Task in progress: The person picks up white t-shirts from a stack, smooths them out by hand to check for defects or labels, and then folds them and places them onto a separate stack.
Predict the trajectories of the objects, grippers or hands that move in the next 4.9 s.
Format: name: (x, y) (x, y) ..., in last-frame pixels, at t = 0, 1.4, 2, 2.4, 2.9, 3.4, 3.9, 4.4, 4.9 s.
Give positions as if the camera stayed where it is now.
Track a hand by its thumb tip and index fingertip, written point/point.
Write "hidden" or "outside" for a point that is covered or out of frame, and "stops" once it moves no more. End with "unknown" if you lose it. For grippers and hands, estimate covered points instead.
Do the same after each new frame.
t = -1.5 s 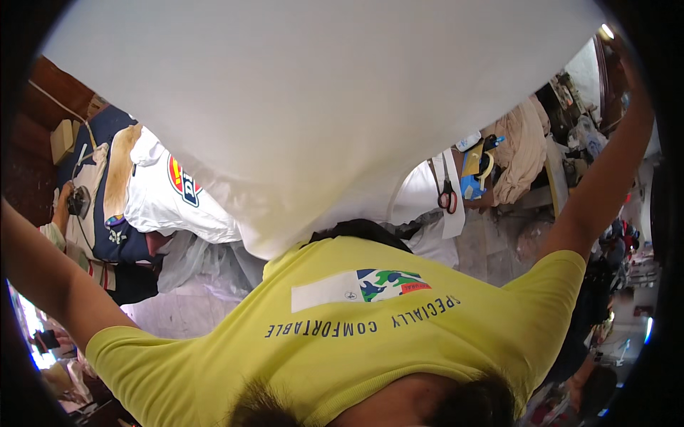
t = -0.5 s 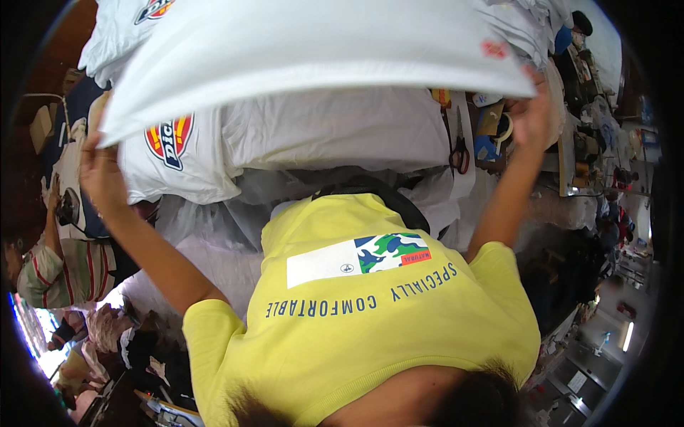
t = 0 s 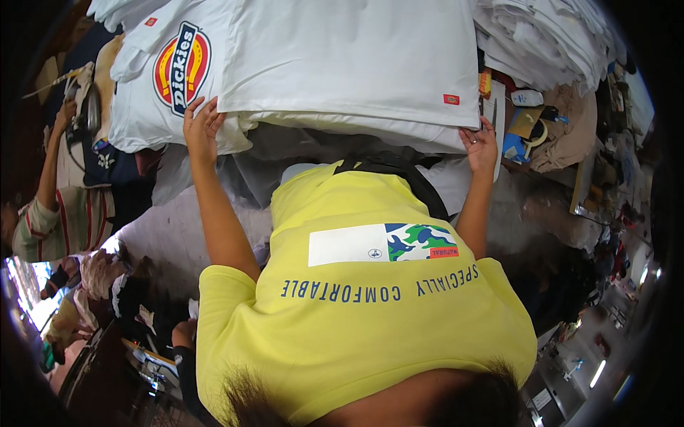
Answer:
white Dickies tank top: (347, 48) (357, 58) (357, 53) (360, 50) (360, 37) (351, 91) (362, 84) (357, 108) (356, 129)
left hand: (210, 106)/(203, 99) (209, 116)/(195, 103) (207, 116)/(192, 102) (208, 110)/(195, 97) (207, 106)/(206, 105) (256, 192)/(250, 188) (256, 85)/(245, 82) (245, 118)/(245, 89) (230, 150)/(222, 134)
right hand: (478, 130)/(479, 118) (460, 127)/(476, 119) (455, 134)/(460, 131) (466, 127)/(473, 123) (477, 124)/(479, 122) (420, 201)/(427, 198) (457, 102)/(469, 97) (451, 120)/(461, 100) (468, 146)/(472, 142)

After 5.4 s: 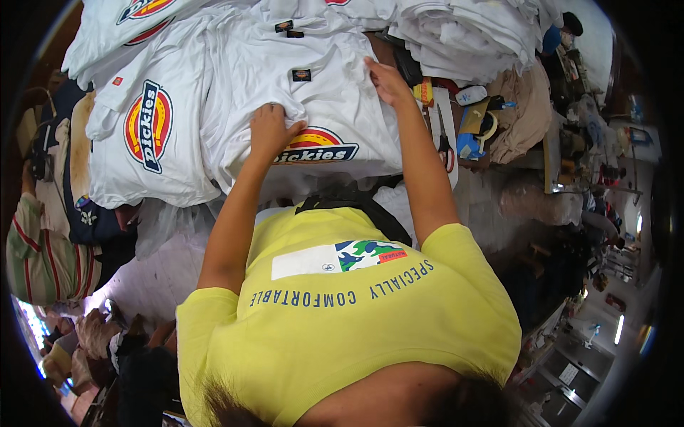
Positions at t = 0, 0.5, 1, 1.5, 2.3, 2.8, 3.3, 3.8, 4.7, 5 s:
white Dickies tank top: (315, 152) (350, 143) (341, 174) (357, 169) (336, 172) (304, 144) (306, 144) (306, 145) (315, 157) (322, 172)
left hand: (296, 119)/(283, 117) (279, 153)/(286, 150) (181, 154)/(205, 132) (228, 153)/(243, 144) (184, 206)/(167, 164) (203, 43)/(197, 30) (227, 164)/(215, 155) (221, 151)/(218, 150) (212, 164)/(204, 162) (220, 192)/(213, 188)
right hand: (366, 61)/(359, 66) (439, 124)/(429, 111) (519, 194)/(475, 147) (521, 192)/(484, 144) (506, 180)/(491, 154) (405, 26)/(385, 33) (407, 160)/(407, 152) (400, 164)/(410, 153) (433, 160)/(433, 162) (428, 169)/(431, 171)

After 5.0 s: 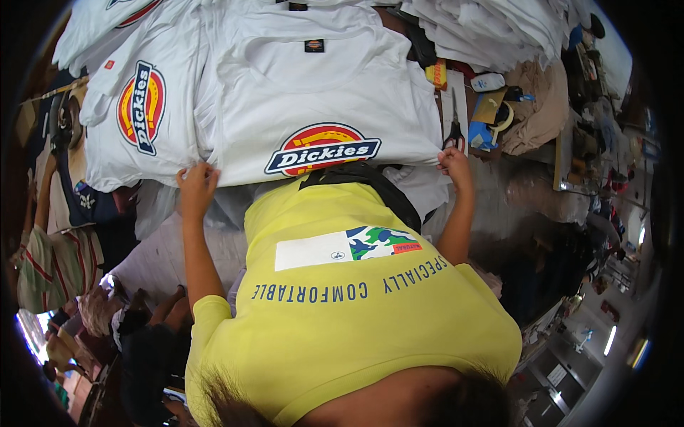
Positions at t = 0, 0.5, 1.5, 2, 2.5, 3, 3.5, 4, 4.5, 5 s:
white Dickies tank top: (323, 153) (324, 133) (315, 130) stops
left hand: (216, 173)/(210, 168) (225, 72)/(220, 72) (216, 58)/(219, 54) (212, 77)/(206, 61) (261, 104)/(250, 78) (240, 41)/(235, 30) (237, 31)/(230, 35) (237, 31)/(232, 35) (220, 60)/(223, 55) (231, 145)/(237, 139)
right hand: (437, 154)/(440, 157) (408, 54)/(410, 54) (393, 23)/(378, 27) (392, 51)/(401, 45) (360, 92)/(363, 67) (365, 36)/(369, 21) (367, 31)/(375, 25) (368, 28)/(377, 24) (385, 47)/(386, 40) (394, 126)/(390, 119)

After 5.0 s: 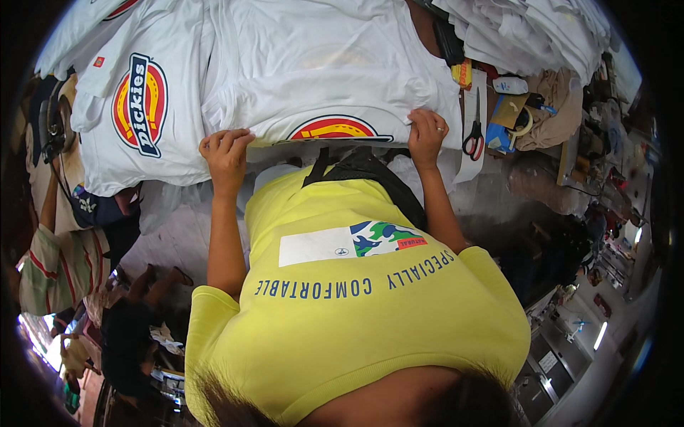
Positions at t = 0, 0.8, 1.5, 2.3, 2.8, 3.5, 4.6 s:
white Dickies tank top: (333, 128) (339, 130) (339, 130) (350, 133) (351, 131) (352, 132) (344, 131)
left hand: (243, 143)/(251, 137) (229, 34)/(226, 29) (419, 39)/(412, 22) (407, 2)/(399, 5) outside (381, 8)/(383, 8) (309, 66)/(301, 42)
right hand: (414, 123)/(412, 117) (414, 44)/(424, 29) (422, 154)/(432, 150) (453, 156)/(458, 150) (456, 155)/(456, 149) (447, 156)/(454, 152) (425, 165)/(431, 161)

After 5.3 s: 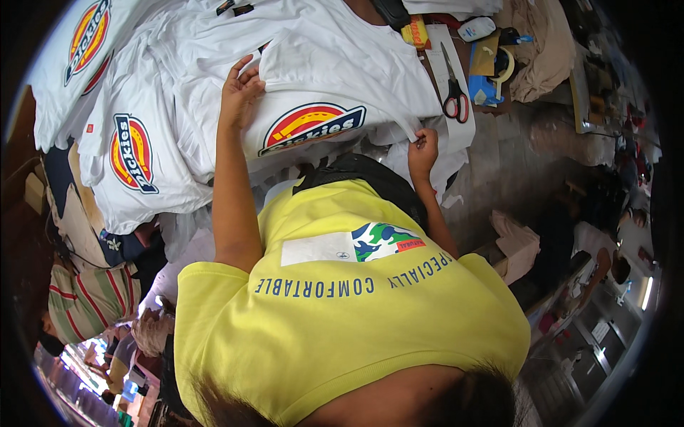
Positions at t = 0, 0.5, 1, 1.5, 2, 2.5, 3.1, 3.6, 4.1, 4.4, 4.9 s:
white Dickies tank top: (314, 126) (323, 122) (315, 124) (308, 130) (310, 126) (310, 129) (318, 123) (318, 128) (281, 144) (273, 150) (280, 141)
left hand: (262, 82)/(252, 57) (338, 16)/outside (230, 180)/(220, 172) (244, 175)/(237, 173) (279, 187)/(279, 174) (285, 191)/(286, 177) (290, 193)/(293, 179) (287, 195)/(289, 183) (211, 185)/(206, 178) (218, 191)/(213, 182) (224, 198)/(220, 185)
right hand: (414, 139)/(417, 132) (430, 126)/(437, 118) (296, 75)/(289, 72) (195, 60)/(193, 51) (313, 21)/(301, 18) (315, 44)/(299, 28) (324, 18)/(327, 10) (330, 11)/(332, 5) (195, 33)/(185, 22) (219, 141)/(206, 139) (219, 91)/(204, 72)

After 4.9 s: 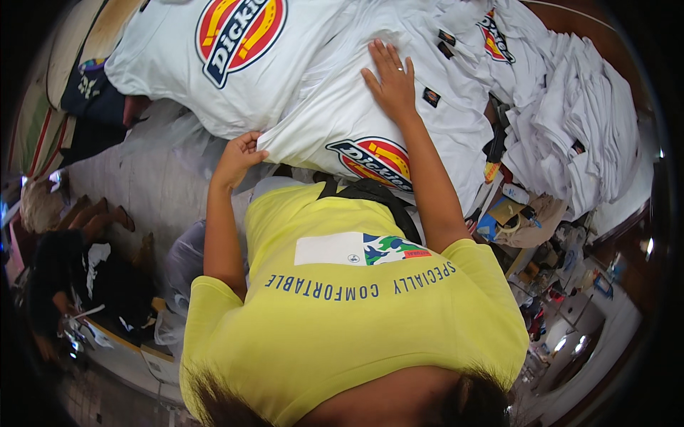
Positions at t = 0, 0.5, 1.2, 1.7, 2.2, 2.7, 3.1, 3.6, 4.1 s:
white Dickies tank top: (371, 160) (385, 159) (383, 158) (385, 158) (390, 160) (388, 159) (385, 160) (405, 181) (394, 176)
left hand: (268, 153)/(269, 136) (313, 65)/(312, 59) (401, 29)/(391, 22) (388, 19)/(377, 11) (385, 18)/(377, 9) (386, 18)/(376, 10) (393, 12)/(380, 4) (412, 6)/outside (413, 1)/outside
right hand: (363, 71)/(372, 45) (466, 97)/(470, 88) (464, 121)/(473, 112) (472, 106)/(474, 106) (480, 108)/(483, 109) (477, 102)/(482, 105) (476, 98)/(481, 101) (517, 119)/(511, 128) (513, 106)/(510, 119)

